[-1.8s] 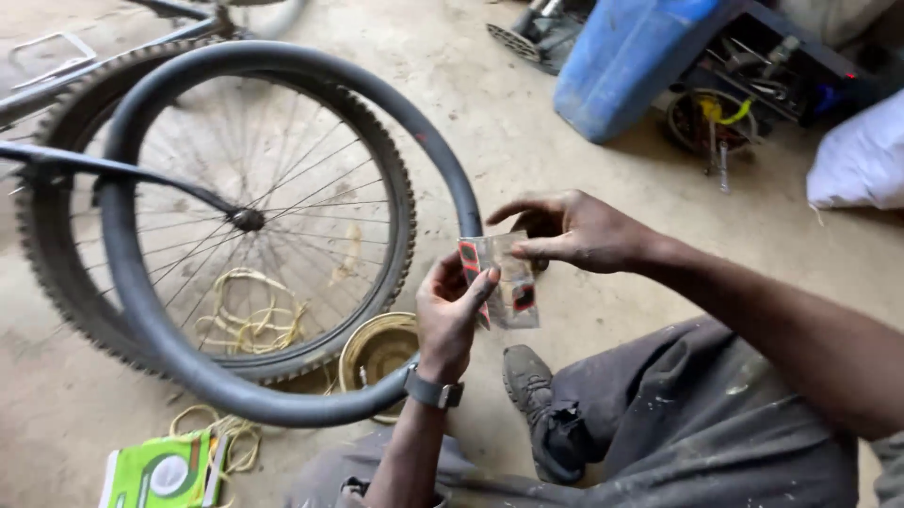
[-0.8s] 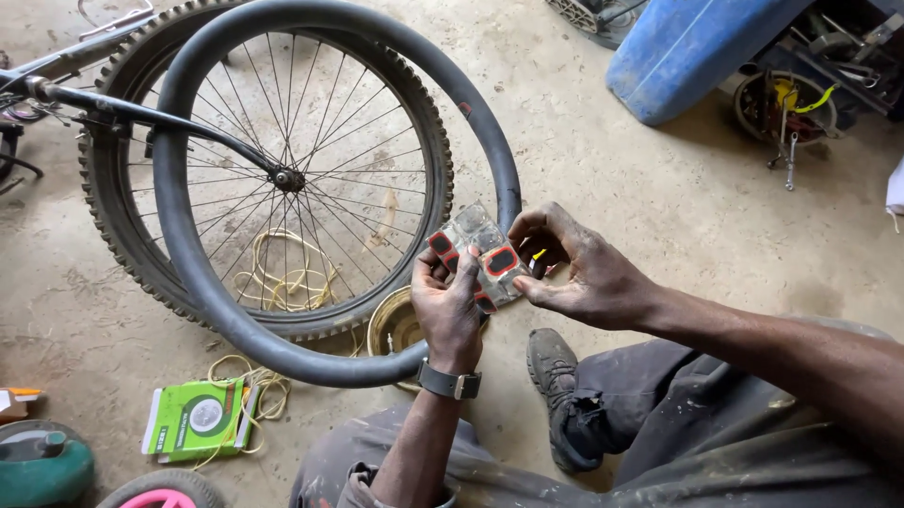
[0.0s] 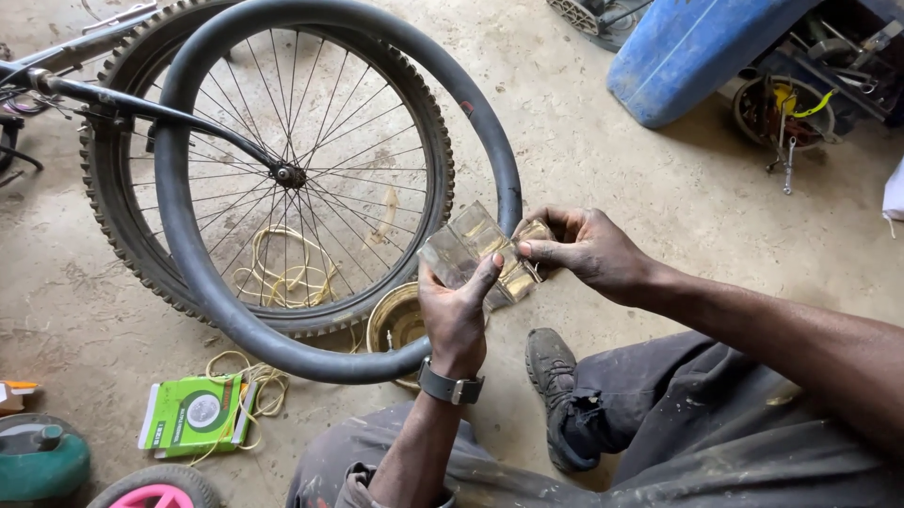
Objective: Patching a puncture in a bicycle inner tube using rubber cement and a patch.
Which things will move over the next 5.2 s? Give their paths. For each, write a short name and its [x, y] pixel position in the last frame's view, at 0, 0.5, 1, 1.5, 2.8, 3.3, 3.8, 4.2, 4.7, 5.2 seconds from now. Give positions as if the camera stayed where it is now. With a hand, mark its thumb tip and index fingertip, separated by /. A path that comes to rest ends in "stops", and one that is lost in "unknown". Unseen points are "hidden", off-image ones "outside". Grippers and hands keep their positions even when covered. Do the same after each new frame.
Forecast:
sheet of tire patches: [477, 255] [480, 266] [486, 271] [482, 271] [476, 271] [467, 255] [572, 230] [565, 248] stops
left hand: [504, 253]/[466, 244] [501, 259]/[476, 250] [514, 270]/[488, 244] [495, 261]/[479, 245] [503, 270]/[482, 240] [507, 248]/[481, 226] [561, 319]/[555, 307] [554, 328]/[550, 322] [540, 298]/[541, 301] [529, 296]/[530, 306]
right hand: [522, 248]/[519, 238] [527, 247]/[522, 253] [525, 269]/[518, 266] [522, 250]/[514, 251] [571, 192]/[570, 197] [540, 272]/[530, 263] [602, 236]/[598, 233] [597, 262]/[589, 257] [569, 305]/[551, 282] [564, 299]/[557, 299]

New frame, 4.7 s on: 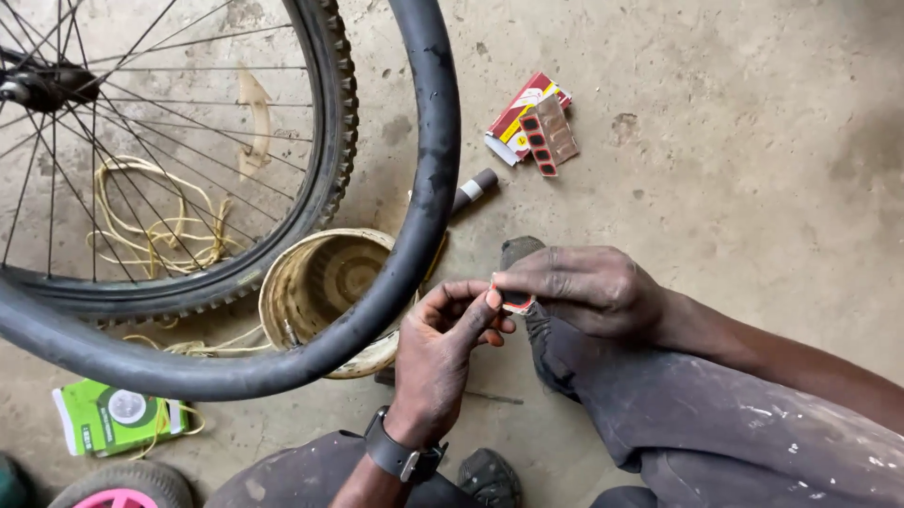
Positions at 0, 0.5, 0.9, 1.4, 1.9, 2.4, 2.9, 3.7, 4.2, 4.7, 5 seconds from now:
single black patch with orange rim: [517, 301] [493, 287] [487, 289] [501, 287] [535, 171] hidden hidden [28, 0] hidden hidden [297, 200]
inflated bicycle inner tube: [438, 113] [438, 113] [438, 113] [438, 113] [421, 62] outside outside [352, 255] [317, 245] [375, 298] [483, 386]
left hand: [492, 300]/[499, 293] [473, 300]/[480, 308] [470, 302]/[478, 310] [479, 315]/[477, 321] [383, 308]/[362, 268] [327, 388]/[287, 313] [287, 472]/[189, 395] outside outside outside outside
right hand: [543, 299]/[508, 274] [533, 295]/[521, 295] [528, 295]/[517, 292] [535, 292]/[521, 286] [578, 197]/[558, 198] unknown

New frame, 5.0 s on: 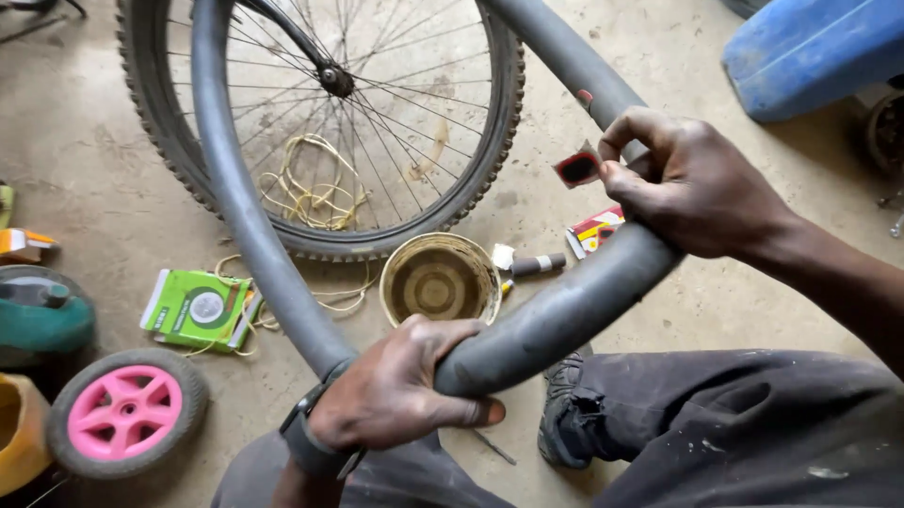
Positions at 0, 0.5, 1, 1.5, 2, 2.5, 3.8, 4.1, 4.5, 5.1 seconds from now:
single black patch with orange rim: [576, 169] [571, 172] [611, 140] [596, 83] [680, 72] [596, 31] [623, 169] [603, 171] [581, 212] [570, 222]
inflated bicycle inner tube: [600, 289] [605, 304] [642, 301] [601, 228] [672, 298] [582, 195] [583, 138] [575, 138] [577, 127] [573, 116]
left hand: [492, 423]/[500, 375] [480, 440]/[500, 393] [496, 422]/[507, 381] [476, 298]/[470, 257] [496, 412]/[492, 341] [462, 268]/[457, 216] [449, 253]/[451, 239] [439, 252]/[441, 233] [438, 245]/[439, 229] [431, 244]/[433, 219]
right hand: [606, 175]/[605, 172] [607, 185]/[600, 179] [654, 156]/[647, 138] [635, 103]/[635, 82] [720, 94]/[745, 52] [634, 65]/[638, 43] [656, 189]/[664, 180] [640, 192]/[643, 180] [613, 227]/[621, 219] [604, 238]/[611, 231]

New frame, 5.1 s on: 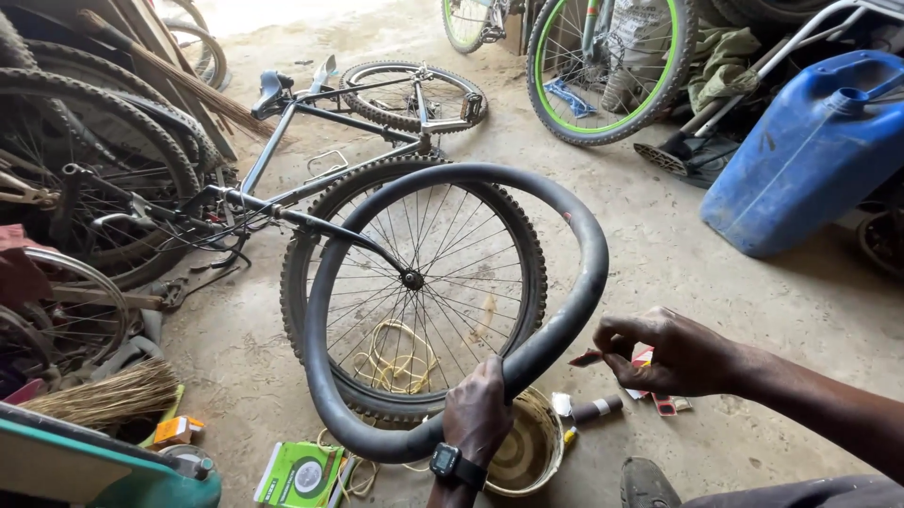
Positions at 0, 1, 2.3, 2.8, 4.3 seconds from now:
single black patch with orange rim: [585, 358] [583, 356] [702, 276] [707, 292] [610, 391]
inflated bicycle inner tube: [590, 282] [590, 280] [596, 237] [595, 241] [619, 270]
left hand: [496, 391]/[496, 370] [491, 395]/[490, 369] [548, 421]/[537, 379] [543, 436]/[527, 395] [598, 385]/[580, 355]
right hand: [613, 367]/[614, 361] [612, 365]/[611, 358] [725, 287]/[730, 265] [732, 304]/[722, 272] [621, 390]/[629, 393]

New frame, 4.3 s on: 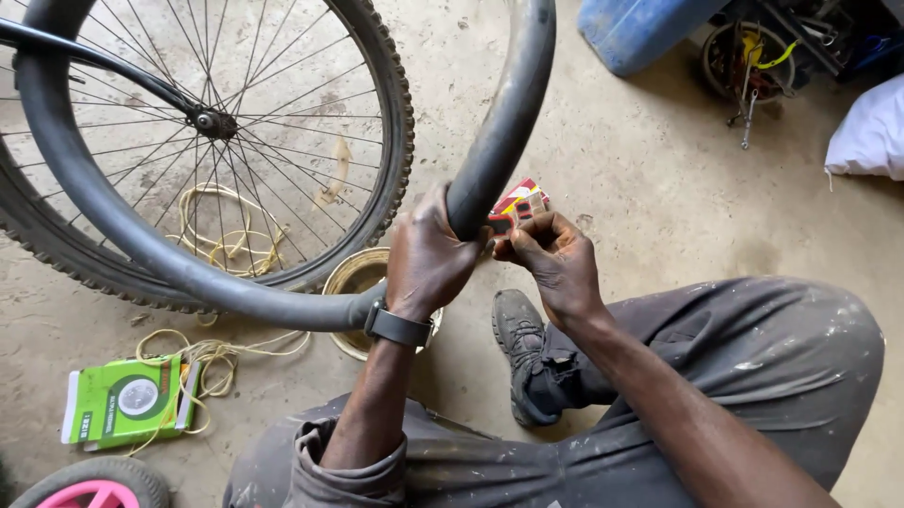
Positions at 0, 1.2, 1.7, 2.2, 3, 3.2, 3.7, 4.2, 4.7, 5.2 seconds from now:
single black patch with orange rim: [500, 237] [491, 224] [489, 229] stops
right hand: [513, 235]/[520, 237] [493, 234]/[493, 219] [500, 235]/[490, 221] [495, 233]/[484, 220] [494, 237]/[482, 230] [490, 240]/[478, 233] stops

